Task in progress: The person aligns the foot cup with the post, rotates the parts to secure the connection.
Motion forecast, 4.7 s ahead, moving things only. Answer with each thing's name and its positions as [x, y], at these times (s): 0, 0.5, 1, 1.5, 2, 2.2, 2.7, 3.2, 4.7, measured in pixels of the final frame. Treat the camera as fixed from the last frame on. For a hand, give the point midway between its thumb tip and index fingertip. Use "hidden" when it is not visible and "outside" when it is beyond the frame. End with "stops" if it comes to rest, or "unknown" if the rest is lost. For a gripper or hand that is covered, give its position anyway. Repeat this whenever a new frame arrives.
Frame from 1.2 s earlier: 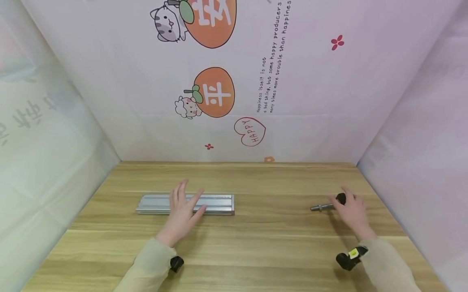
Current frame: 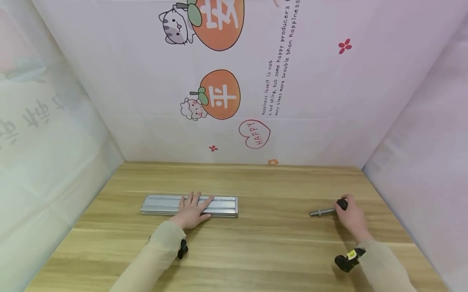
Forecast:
silver aluminum extrusion post: [190, 206] [190, 206] [190, 206] [190, 207] [193, 206] [205, 194] [225, 186] [259, 193] [268, 194]
black foot cup with threaded stem: [336, 208] [319, 205] [301, 214] [293, 226] [297, 230] [295, 229] [292, 231] [296, 229] [329, 176]
left hand: [216, 205] [217, 204] [217, 205] [219, 208] [220, 208] [223, 196] [230, 176] [263, 183] [272, 188]
right hand: [345, 201] [326, 195] [304, 203] [296, 214] [298, 218] [296, 218] [293, 220] [298, 219] [336, 163]

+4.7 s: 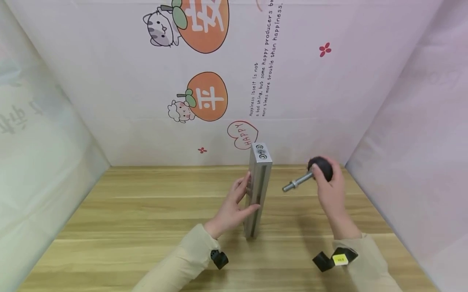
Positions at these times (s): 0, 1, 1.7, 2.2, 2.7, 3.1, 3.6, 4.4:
black foot cup with threaded stem: [313, 173] [300, 124] [285, 117] [274, 119] [265, 120] [265, 120] [267, 119] [269, 117]
right hand: [320, 161] [305, 108] [283, 105] [270, 109] [258, 112] [258, 111] [262, 107] [265, 104]

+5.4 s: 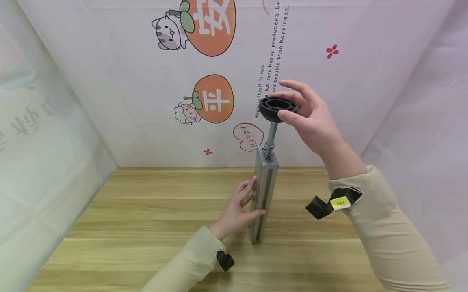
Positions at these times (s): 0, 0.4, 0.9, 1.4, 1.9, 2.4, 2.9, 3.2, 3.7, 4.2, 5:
right hand: [284, 98] [279, 101] [296, 100] [294, 101] [290, 102] [287, 106] [284, 107] [281, 110] [287, 106] [286, 96] [288, 105]

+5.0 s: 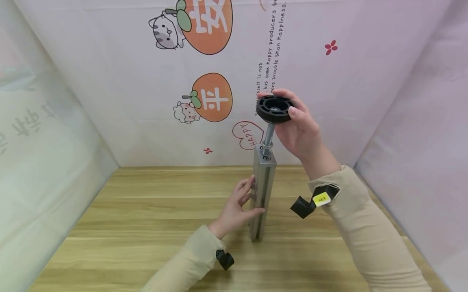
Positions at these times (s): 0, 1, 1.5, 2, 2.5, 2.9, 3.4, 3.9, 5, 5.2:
right hand: [283, 103] [271, 105] [274, 109] [288, 96] [286, 94] [284, 94] [286, 102] [285, 101] [279, 107] [280, 106]

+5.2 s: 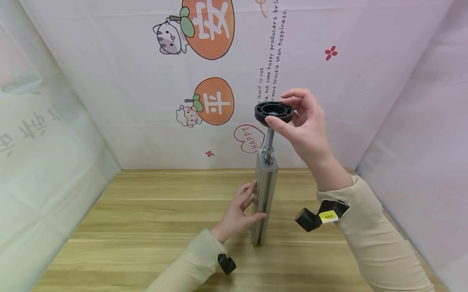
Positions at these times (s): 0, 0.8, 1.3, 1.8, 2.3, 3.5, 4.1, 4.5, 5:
right hand: [280, 110] [289, 106] [288, 94] [285, 102] [285, 106] [277, 112] [275, 111] [272, 113] [286, 108]

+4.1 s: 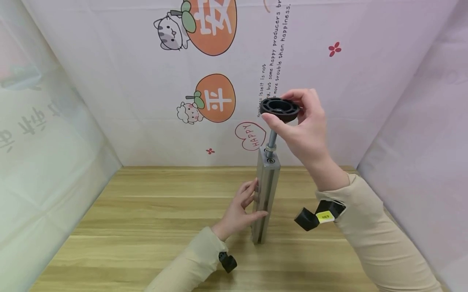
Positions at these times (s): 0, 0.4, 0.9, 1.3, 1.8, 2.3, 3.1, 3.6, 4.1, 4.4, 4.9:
right hand: [278, 108] [275, 110] [290, 105] [291, 98] [293, 102] [291, 102] [284, 111] [272, 111] [269, 109] [270, 108] [286, 112]

